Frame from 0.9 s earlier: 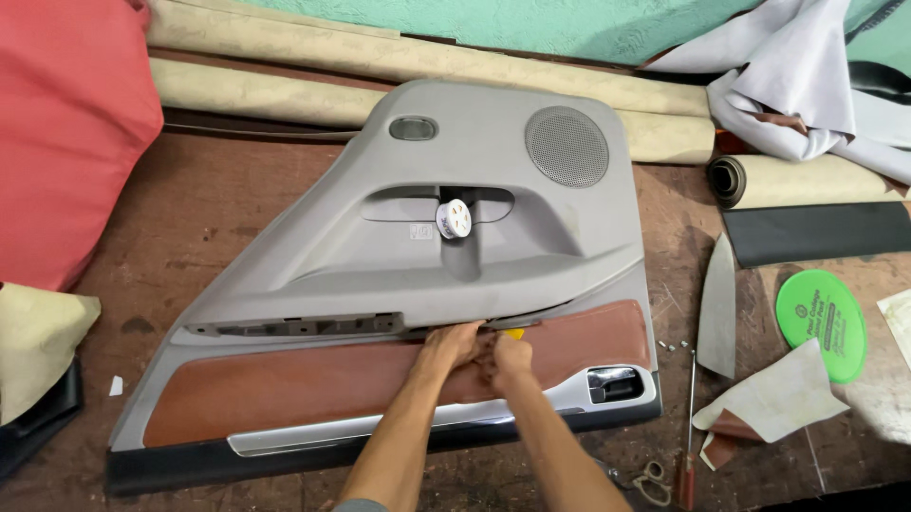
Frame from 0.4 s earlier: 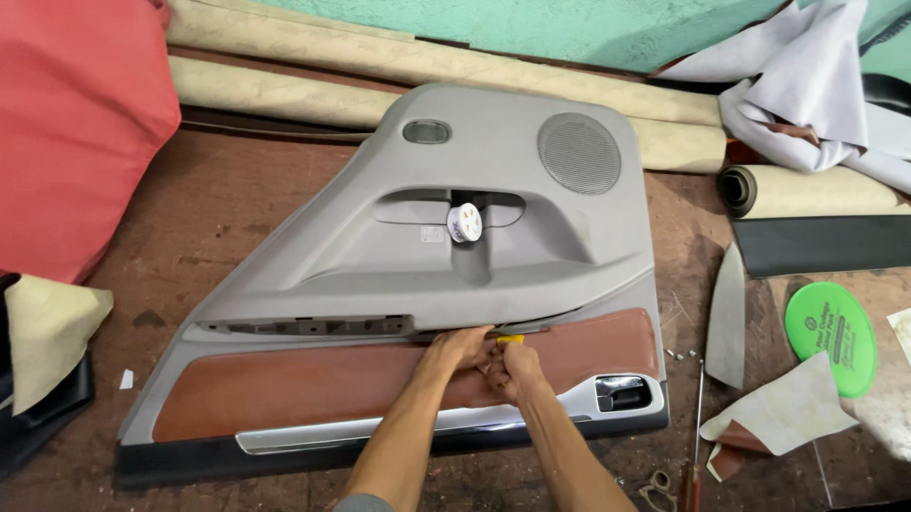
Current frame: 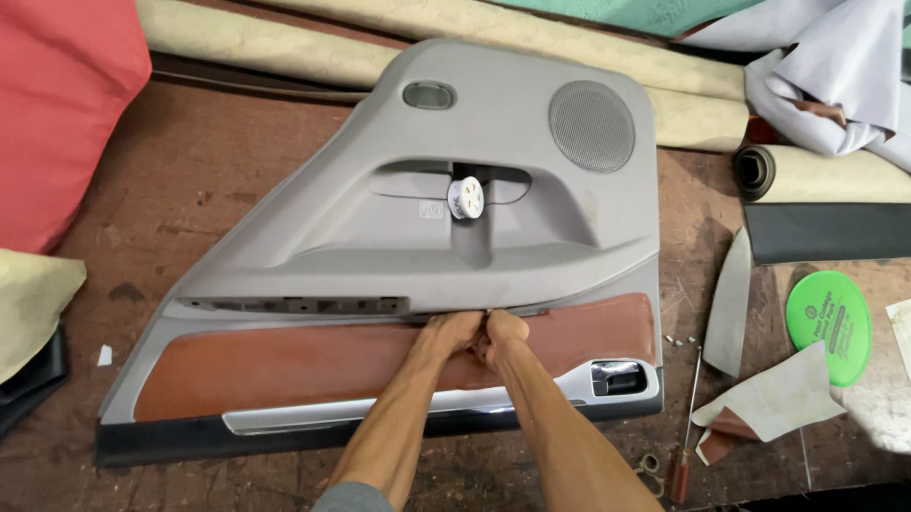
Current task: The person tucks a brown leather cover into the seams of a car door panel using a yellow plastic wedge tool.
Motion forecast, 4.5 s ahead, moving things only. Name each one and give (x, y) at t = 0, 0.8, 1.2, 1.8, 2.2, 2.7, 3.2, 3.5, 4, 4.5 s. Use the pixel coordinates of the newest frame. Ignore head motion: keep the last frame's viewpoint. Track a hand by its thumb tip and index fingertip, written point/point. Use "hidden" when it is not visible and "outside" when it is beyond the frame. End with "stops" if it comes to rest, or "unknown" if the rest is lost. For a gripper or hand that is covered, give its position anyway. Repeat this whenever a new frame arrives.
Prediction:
yellow plastic wedge tool: (506, 323) (502, 323) (500, 325) (497, 328) (491, 330) (484, 333) (486, 341) (487, 345) (480, 322) (479, 329)
left hand: (485, 330)/(490, 299) (484, 328)/(486, 298) (482, 326)/(483, 299) (475, 337)/(474, 294) (471, 330)/(471, 295) (466, 329)/(470, 298) (460, 325)/(468, 300) (456, 323)/(465, 300) (453, 321)/(462, 302) (449, 330)/(466, 298)
right hand: (491, 306)/(491, 314) (491, 326)/(488, 332) (486, 306)/(482, 314) (489, 329)/(486, 335) (480, 305)/(477, 313) (475, 335)/(474, 342) (472, 309)/(475, 323) (481, 342)/(475, 350) (461, 320)/(459, 327) (473, 327)/(466, 339)

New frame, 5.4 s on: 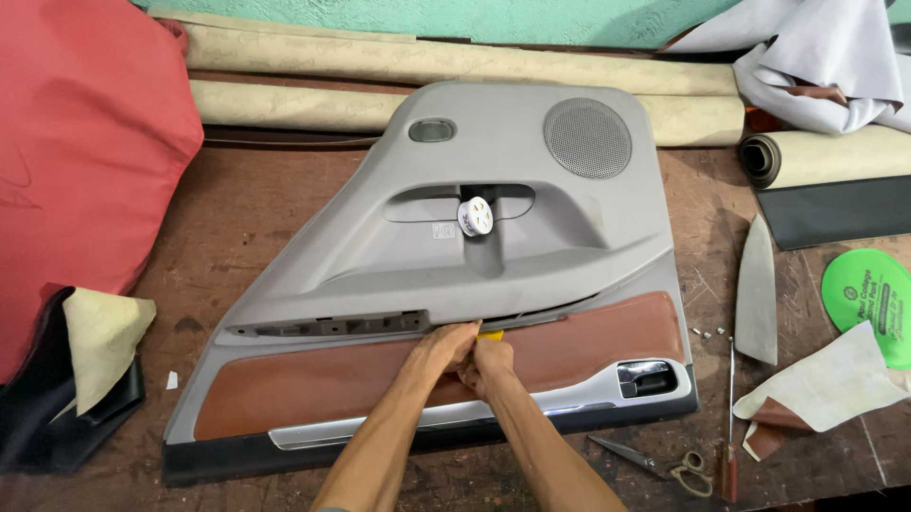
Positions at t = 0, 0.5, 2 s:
yellow plastic wedge tool: (492, 336) (531, 348) (526, 334)
left hand: (469, 342)/(479, 306) (472, 376)/(493, 304) (491, 386)/(509, 320)
right hand: (477, 338)/(474, 345) (522, 345)/(515, 360) (514, 336)/(513, 341)

